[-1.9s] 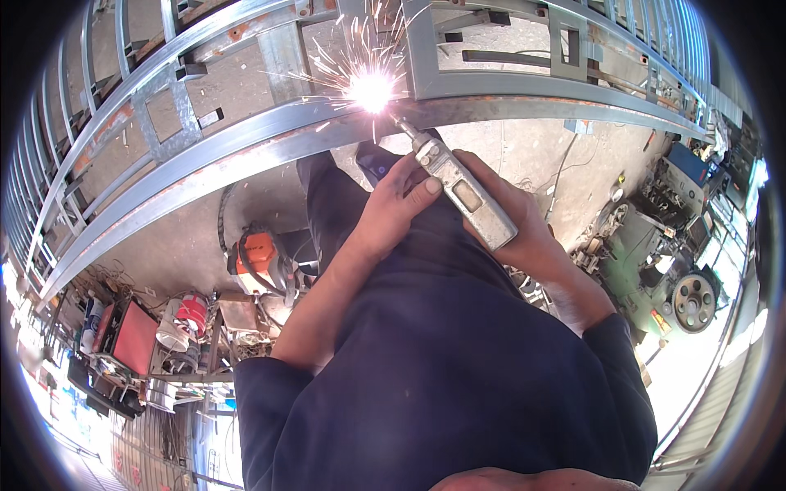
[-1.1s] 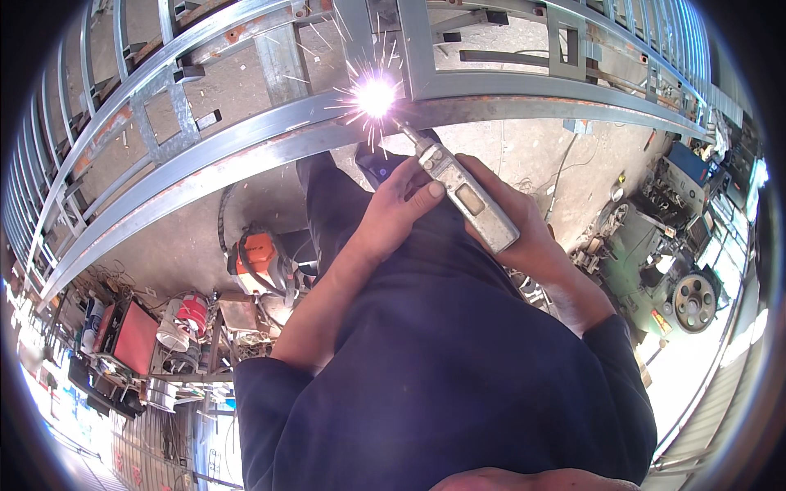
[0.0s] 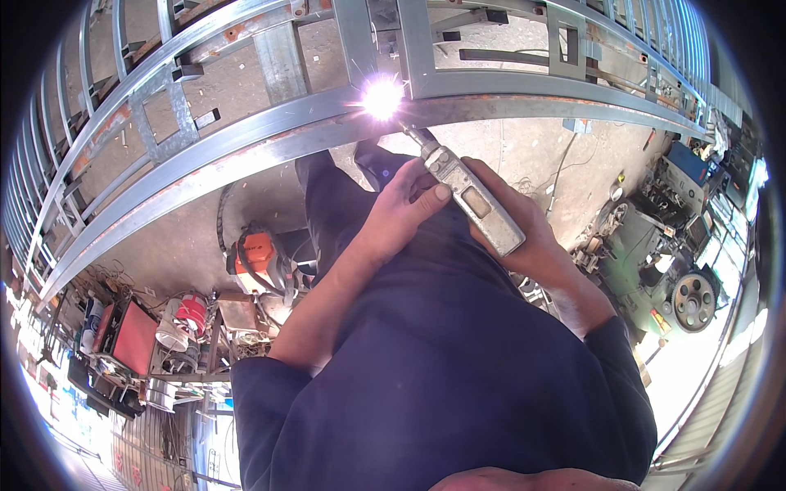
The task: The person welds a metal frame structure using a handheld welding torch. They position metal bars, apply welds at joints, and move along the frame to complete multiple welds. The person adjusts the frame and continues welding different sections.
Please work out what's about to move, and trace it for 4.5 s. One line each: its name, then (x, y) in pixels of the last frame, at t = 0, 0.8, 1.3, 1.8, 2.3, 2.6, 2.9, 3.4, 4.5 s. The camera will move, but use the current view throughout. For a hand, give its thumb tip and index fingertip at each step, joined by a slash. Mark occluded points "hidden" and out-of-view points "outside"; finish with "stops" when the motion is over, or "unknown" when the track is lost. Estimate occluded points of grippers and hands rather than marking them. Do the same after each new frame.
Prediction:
handheld welding torch: (473, 200) (474, 184) (476, 179) (483, 183) (477, 176) (472, 174) (470, 172) (472, 174) (537, 120)
left hand: (448, 186)/(434, 156) (448, 176)/(430, 148) (450, 172)/(430, 144) (457, 177)/(436, 150) (452, 174)/(427, 141) (447, 172)/(425, 140) (446, 170)/(425, 139) (448, 169)/(426, 140) outside
right hand: (467, 231)/(468, 159) (480, 213)/(467, 144) (480, 209)/(465, 141) (485, 212)/(472, 144) (481, 204)/(466, 136) (478, 203)/(461, 135) (476, 203)/(459, 133) (480, 205)/(463, 137) (516, 150)/(539, 95)

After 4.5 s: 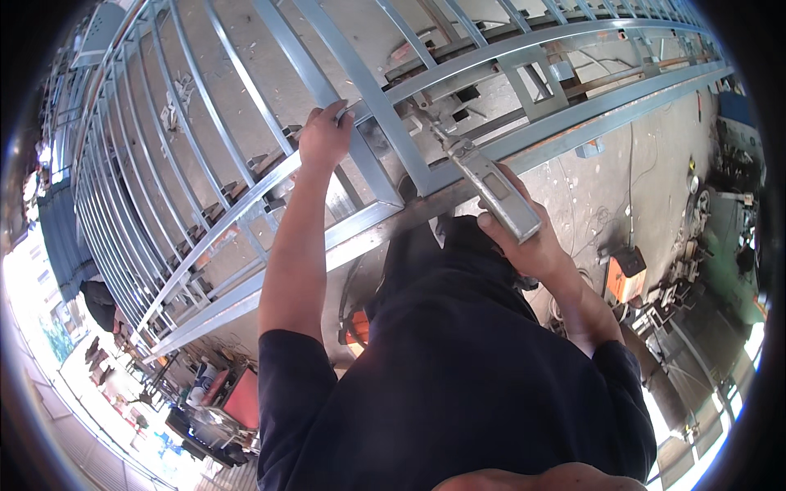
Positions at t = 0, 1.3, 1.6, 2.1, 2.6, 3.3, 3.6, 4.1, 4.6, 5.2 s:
handheld welding torch: (494, 188) (423, 155) (423, 154) (427, 151) (428, 154) (436, 164) (439, 167) (441, 172) (443, 176) (494, 159)
left hand: (351, 114)/(343, 104) (363, 110)/(356, 105) (364, 111)/(346, 97) (363, 111)/(342, 100) (363, 109)/(343, 101) (333, 146)/(322, 139) (341, 181)/(333, 170) (354, 211)/(345, 201) (355, 211)/(346, 202) (349, 221)/(339, 214)
right hand: (479, 220)/(493, 165) (403, 180)/(428, 145) (405, 180)/(429, 146) (408, 173)/(427, 134) (406, 176)/(427, 135) (406, 183)/(425, 140) (409, 187)/(426, 143) (410, 191)/(427, 147) (412, 197)/(431, 154) (473, 180)/(487, 150)

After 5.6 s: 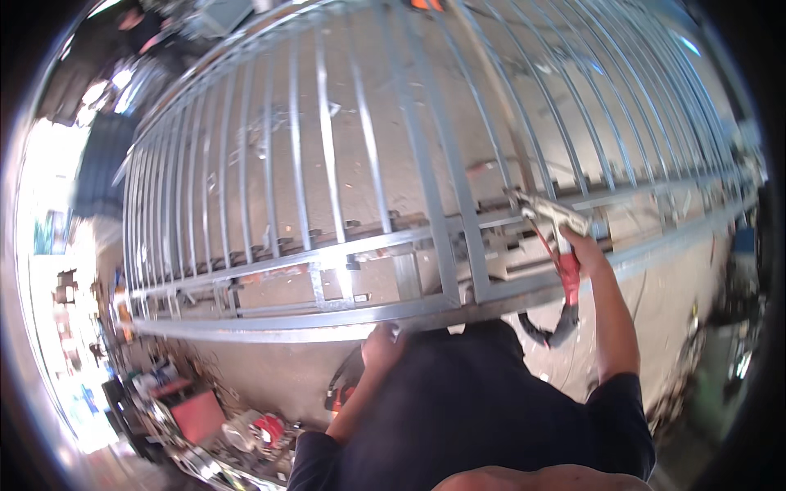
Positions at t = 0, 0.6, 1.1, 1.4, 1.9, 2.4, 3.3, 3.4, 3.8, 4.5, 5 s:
metal jig with two crossbars: hidden hidden hidden hidden hidden hidden hidden hidden (149, 401) (123, 255) (134, 170)
left hand: (405, 332)/(393, 329) (425, 391)/(427, 399) (442, 406)/(445, 408) (405, 417)/(411, 416) (325, 436)/(334, 438) (258, 490)/outside (205, 481)/(206, 485) (192, 476)/(193, 478) (165, 396)/(160, 388) (128, 274)/(122, 262) (162, 315)/(159, 309)
right hand: (560, 225)/(554, 236) (571, 197)/(564, 213) (563, 194)/(572, 184) (436, 276)/(435, 259) (299, 349)/(296, 339) (233, 368)/(231, 358) (225, 399)/(227, 389) (216, 396)/(219, 387) (143, 378)/(138, 364) (144, 287)/(155, 278) (145, 185)/(152, 181)

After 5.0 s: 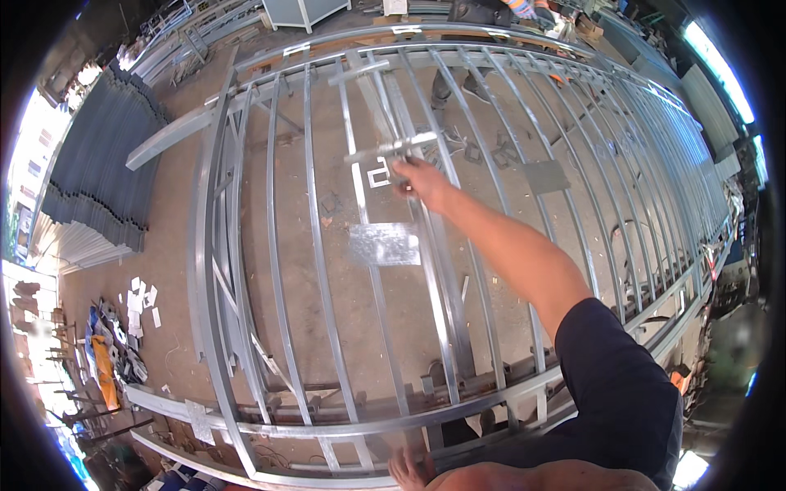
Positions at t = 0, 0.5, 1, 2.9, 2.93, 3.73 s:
metal jig with two crossbars: (383, 113) (362, 107) (364, 108) (364, 108) (364, 108) hidden
left hand: (422, 452)/(407, 446) (415, 447)/(399, 440) (419, 448)/(404, 441) (409, 440)/(392, 435) (409, 440)/(392, 434) (468, 442)/(462, 427)
right hand: (392, 163)/(391, 163) (367, 134)/(370, 139) (383, 225)/(394, 201) (554, 409)/(558, 410) (554, 409)/(558, 410) (578, 440)/(575, 438)

